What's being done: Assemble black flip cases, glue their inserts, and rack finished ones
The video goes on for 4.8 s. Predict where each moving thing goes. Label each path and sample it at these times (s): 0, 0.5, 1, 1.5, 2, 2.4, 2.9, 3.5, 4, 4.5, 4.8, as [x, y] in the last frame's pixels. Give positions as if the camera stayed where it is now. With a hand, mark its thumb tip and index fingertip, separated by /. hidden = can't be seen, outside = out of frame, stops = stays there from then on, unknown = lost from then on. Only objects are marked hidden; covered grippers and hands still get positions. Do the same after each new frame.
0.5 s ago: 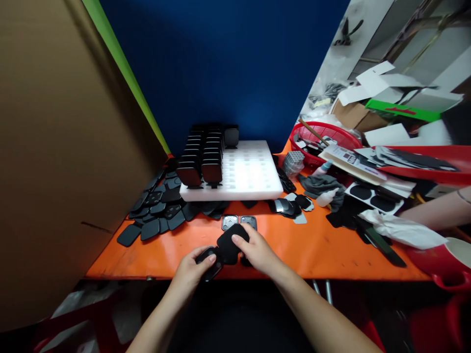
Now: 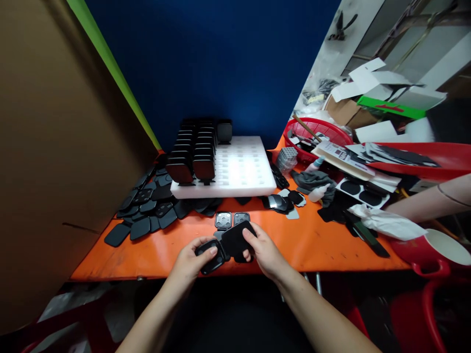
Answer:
black flip case: [226, 247] [231, 257] [242, 265] [265, 239] stops
black flip case: [120, 232] [120, 232] [120, 232] [120, 232] [121, 235] [121, 237] [106, 266] [210, 248] [234, 263] [241, 262] [240, 262]
left hand: [217, 246]/[214, 239] [236, 264]/[235, 256] [245, 273]/[242, 262] [236, 273]/[237, 261] unknown
right hand: [243, 227]/[240, 229] [254, 235]/[244, 233] [249, 236]/[242, 231] [265, 213]/[260, 211] [269, 222]/[268, 216] [267, 223]/[265, 220] [270, 222]/[268, 218] [211, 246]/[202, 251] [240, 232]/[238, 234] [248, 228]/[245, 240] [248, 229]/[246, 239]

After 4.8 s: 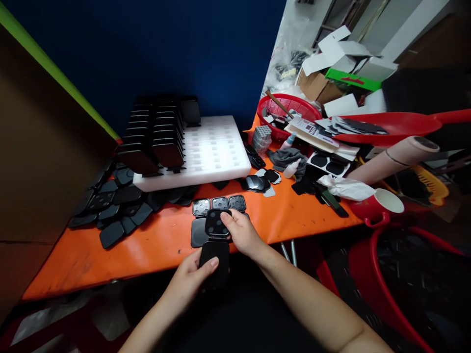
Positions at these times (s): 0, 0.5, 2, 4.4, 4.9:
black flip case: [216, 245] [196, 231] [195, 230] [336, 167] [355, 147]
left hand: [220, 258]/[223, 253] [198, 235]/[206, 228] [209, 235]/[210, 218] unknown
right hand: [222, 212]/[222, 223] [227, 250]/[221, 249] [206, 256]/[205, 271] [325, 177]/[313, 186] [352, 149]/[341, 156]

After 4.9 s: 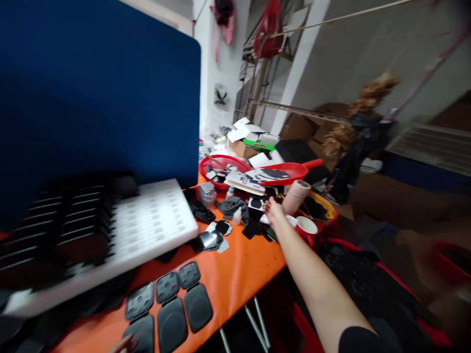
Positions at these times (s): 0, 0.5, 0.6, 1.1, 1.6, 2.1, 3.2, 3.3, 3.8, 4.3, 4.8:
black flip case: hidden hidden hidden hidden hidden hidden [98, 306] [98, 308] outside outside outside

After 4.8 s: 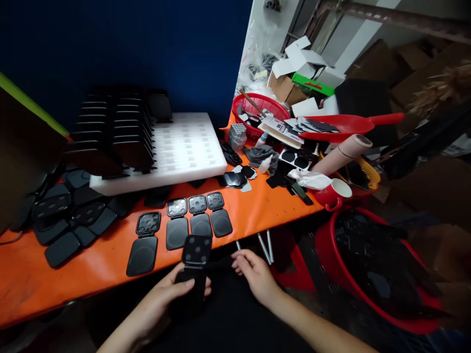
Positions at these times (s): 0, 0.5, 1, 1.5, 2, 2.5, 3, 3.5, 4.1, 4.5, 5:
black flip case: [193, 272] [197, 267] [225, 267] [223, 265] [225, 261] [225, 259] [220, 253] [209, 246] [202, 245] stops
silver rod of stacked magnets: [270, 246] [270, 246] [270, 246] [270, 239] [271, 238] [271, 244] [228, 243] [215, 243] [207, 243] stops
left hand: [198, 279]/[205, 269] [202, 280]/[212, 264] [231, 275]/[235, 258] [230, 271]/[232, 257] [232, 262]/[236, 249] [231, 261]/[236, 249] [224, 265]/[225, 240] [208, 263]/[209, 233] [211, 255]/[211, 235] [208, 255]/[203, 227] [206, 249]/[209, 235]
right hand: [235, 257]/[229, 257] [255, 251]/[252, 245] [269, 229]/[271, 237] [266, 236]/[266, 241] [268, 230]/[270, 237] [270, 241]/[264, 243] [227, 246]/[225, 251] [202, 252]/[211, 248] [198, 243]/[205, 248] [203, 245]/[206, 249] [198, 244]/[201, 251]

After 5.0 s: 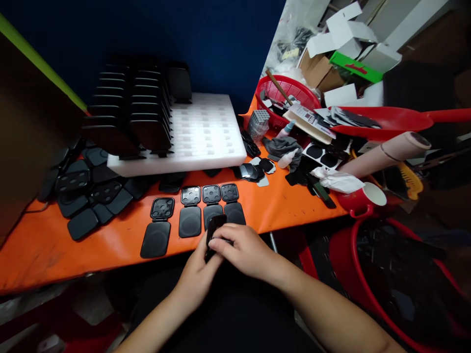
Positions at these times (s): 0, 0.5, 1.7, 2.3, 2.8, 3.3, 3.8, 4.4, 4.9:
black flip case: [158, 228] [158, 228] [158, 228] [158, 228] [158, 228] [158, 228] [158, 228] [154, 230] [154, 250]
black flip case: [213, 239] [213, 242] [199, 254] [209, 304] [195, 279] [185, 286] [115, 260] [126, 253] [125, 252]
silver rod of stacked magnets: [219, 239] [219, 234] [218, 250] [239, 319] [220, 295] [212, 298] [157, 259] hidden hidden
left hand: [221, 244]/[223, 229] [219, 252]/[219, 228] [209, 255]/[213, 244] [206, 318]/[223, 291] [201, 283]/[204, 264] [181, 299]/[192, 278] [117, 236]/[116, 221] [125, 230]/[123, 213] [122, 232]/[122, 216]
right hand: [214, 239]/[216, 246] [219, 236]/[216, 244] [216, 246]/[213, 262] [219, 288]/[224, 304] [210, 276]/[211, 294] [195, 262]/[193, 281] [143, 274]/[146, 255] [155, 260]/[146, 248] [157, 266]/[140, 257]

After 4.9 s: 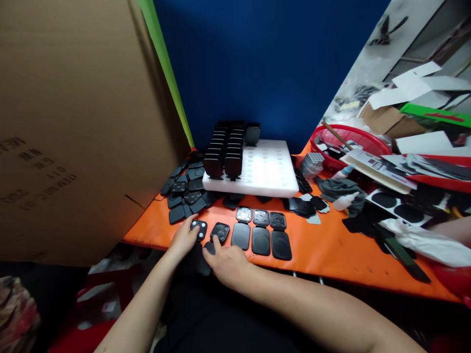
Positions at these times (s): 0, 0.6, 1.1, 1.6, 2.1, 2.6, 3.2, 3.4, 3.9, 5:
black flip case: [214, 246] [228, 274] [226, 263] [243, 273] [242, 260] [246, 261] [245, 265] [246, 264] [249, 266] [247, 261]
black flip case: [195, 241] [211, 233] stops
silver rod of stacked magnets: hidden hidden [257, 268] [250, 262] [251, 253] [253, 251] [256, 248] [255, 250] [260, 255] [253, 255]
left hand: [198, 225]/[198, 215] [221, 245]/[232, 257] [231, 271]/[234, 258] [244, 287]/[246, 251] [248, 281]/[249, 254] [249, 280]/[251, 247] [252, 278]/[253, 260] [251, 278]/[255, 261] [250, 287]/[260, 264] [252, 278]/[255, 256]
right hand: [216, 259]/[206, 248] [233, 287]/[220, 282] [254, 274]/[250, 278] [249, 265]/[249, 266] [251, 253]/[245, 260] [254, 253]/[254, 259] [254, 247]/[252, 256] [255, 250]/[254, 258] [256, 258]/[255, 262] [255, 258]/[253, 258]

